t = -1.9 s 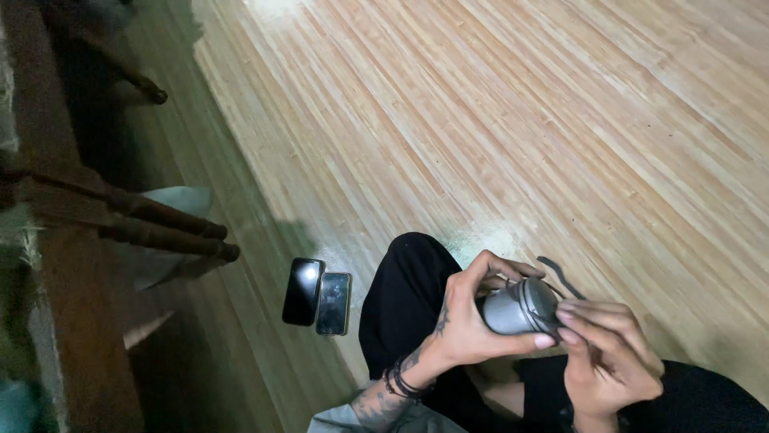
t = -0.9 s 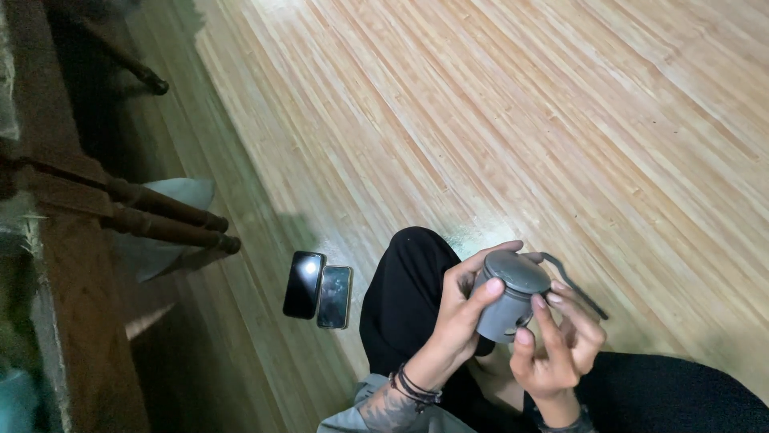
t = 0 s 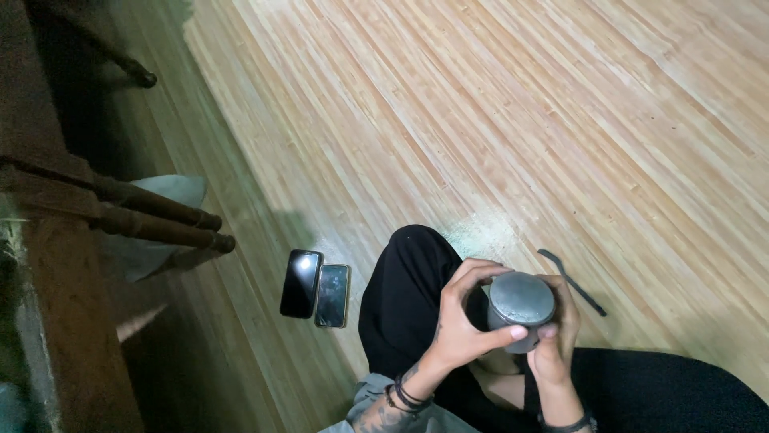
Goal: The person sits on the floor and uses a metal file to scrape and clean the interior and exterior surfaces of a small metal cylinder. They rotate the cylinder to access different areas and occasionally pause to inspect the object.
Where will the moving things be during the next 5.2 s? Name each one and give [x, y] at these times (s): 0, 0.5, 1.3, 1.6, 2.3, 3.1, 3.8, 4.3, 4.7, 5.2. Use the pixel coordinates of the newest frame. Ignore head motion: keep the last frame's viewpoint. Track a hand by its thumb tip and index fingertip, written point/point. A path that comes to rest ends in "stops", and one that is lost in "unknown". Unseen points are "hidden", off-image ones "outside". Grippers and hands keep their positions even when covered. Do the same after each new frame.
grey metal cylinder (piston): [520, 309] [539, 336] [535, 342] [515, 346] [526, 333] [535, 357] [525, 330] [455, 286] [409, 289] [469, 286]
dark bent metal file: [572, 283] [572, 283] [572, 283] [572, 283] [572, 283] [572, 283] [572, 283] [572, 283] [560, 275] [457, 255]
left hand: [527, 329]/[512, 272] [536, 368]/[531, 303] [512, 382]/[508, 306] [488, 341]/[503, 305] [477, 390]/[504, 281] [496, 381]/[511, 310] [510, 343]/[518, 291] [473, 278]/[452, 261] [409, 278]/[400, 280] [479, 286]/[457, 254]
right hand: [551, 329]/[527, 288] [585, 325]/[546, 308] [547, 367]/[546, 304] [496, 379]/[521, 339] [508, 366]/[534, 333] [515, 397]/[550, 355] [498, 352]/[540, 345] [546, 272]/[552, 257] [567, 291]/[572, 286] [474, 306]/[474, 261]

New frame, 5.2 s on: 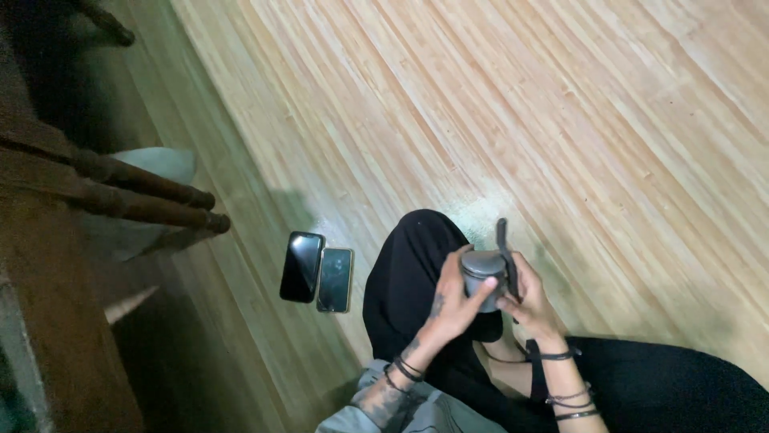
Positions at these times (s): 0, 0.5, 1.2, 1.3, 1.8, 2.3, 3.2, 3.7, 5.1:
grey metal cylinder (piston): [484, 278] [565, 277] [549, 276] [549, 275] [549, 275] [544, 280] [555, 279] [556, 309] [577, 310]
dark bent metal file: [508, 262] [618, 286] [617, 285] [616, 284] [588, 278] [571, 282] [606, 272] [740, 291] [768, 313]
gold-edged smartphone: [335, 280] [335, 280] [338, 272] [324, 269] [301, 258] [303, 257] [323, 296] [325, 303] [325, 303]
left hand: [496, 279]/[472, 243] [361, 272]/[352, 259] [358, 290]/[320, 283] [344, 286]/[304, 278] [315, 285]/[279, 273] [319, 273]/[277, 254] [354, 286]/[304, 267] [573, 294]/[579, 262] [576, 304]/[569, 262]
right hand: [491, 299]/[488, 251] [559, 277]/[587, 262] [539, 279]/[568, 262] [540, 279]/[569, 262] [536, 276]/[570, 263] [529, 281]/[565, 267] [539, 283]/[576, 266] [555, 340]/[598, 269] [604, 333]/[624, 341]

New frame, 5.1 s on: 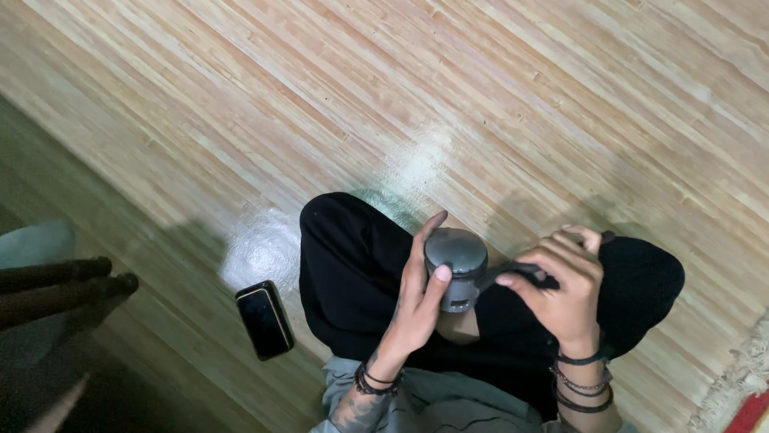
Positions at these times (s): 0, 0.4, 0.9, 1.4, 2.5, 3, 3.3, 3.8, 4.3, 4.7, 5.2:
grey metal cylinder (piston): [455, 267] [447, 273] [435, 279] [411, 273] [403, 269] [398, 270] [409, 269] [429, 276] [425, 268] stops
dark bent metal file: [535, 271] [513, 290] [507, 274] [471, 284] [464, 281] [467, 269] [507, 236] [486, 259] [477, 280] [478, 259] [468, 284]
left hand: [445, 265]/[443, 215] [433, 271]/[459, 234] [419, 281]/[445, 237] [408, 273]/[420, 223] [394, 260]/[416, 228] [385, 259]/[401, 229] [441, 294]/[415, 229] [449, 291]/[437, 242] [443, 283]/[431, 237] [442, 286]/[427, 234] [448, 285]/[423, 231]
right hand: [493, 276]/[519, 273] [475, 301]/[501, 291] [476, 285]/[497, 279] [441, 300]/[466, 291] [437, 294]/[459, 288] [452, 276]/[458, 273] [507, 242]/[499, 225] [474, 268]/[465, 250] [461, 290]/[451, 278] [466, 269]/[457, 253] [455, 292]/[441, 279]

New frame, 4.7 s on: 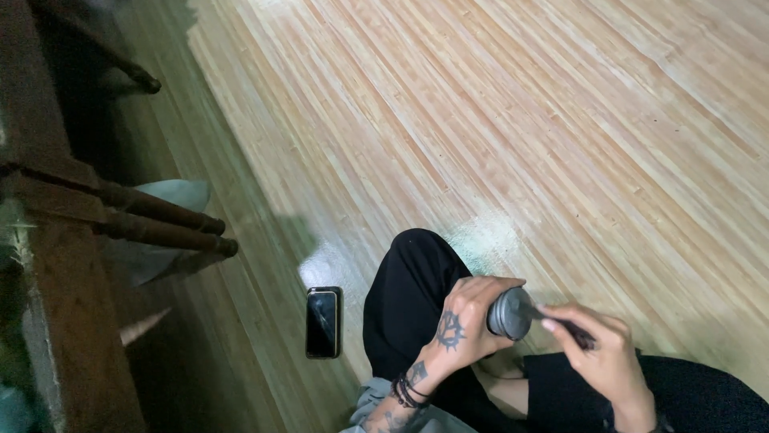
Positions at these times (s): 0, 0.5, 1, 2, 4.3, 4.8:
grey metal cylinder (piston): [508, 314] [507, 311] [509, 319] [376, 310] hidden hidden
dark bent metal file: [560, 324] [546, 343] [559, 310] [404, 320] hidden hidden
gold-edged smartphone: [323, 322] [323, 322] [323, 322] [323, 322] outside outside
left hand: [519, 337]/[521, 283] [527, 336]/[518, 279] [522, 342]/[521, 285] [344, 303]/[398, 274] unknown
right hand: [545, 330]/[540, 312] [530, 346]/[521, 329] [546, 315]/[543, 298] [446, 285]/[440, 272] outside outside

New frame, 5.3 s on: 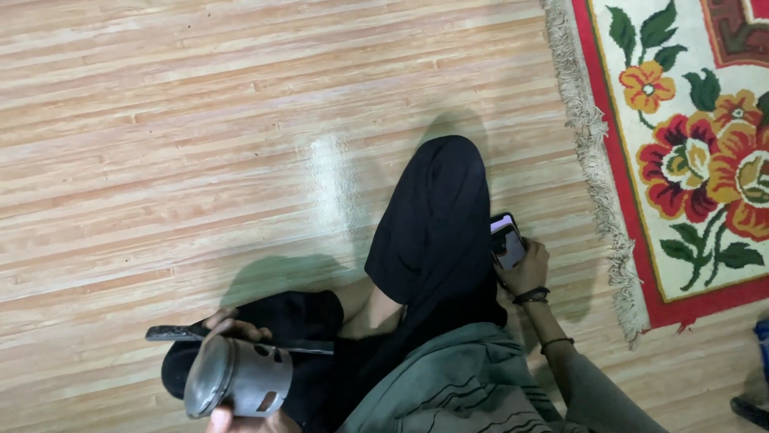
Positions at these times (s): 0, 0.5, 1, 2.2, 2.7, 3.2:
grey metal cylinder (piston): hidden [300, 318] [252, 394] [214, 381] [214, 384] [206, 380]
dark bent metal file: hidden [319, 296] [267, 340] [275, 272] [308, 283] [290, 285]
right hand: [492, 261]/[523, 233] [504, 250]/[531, 215] [328, 329]/[296, 307] [276, 279]/[282, 281] [302, 310]/[307, 291] [287, 317]/[304, 288]

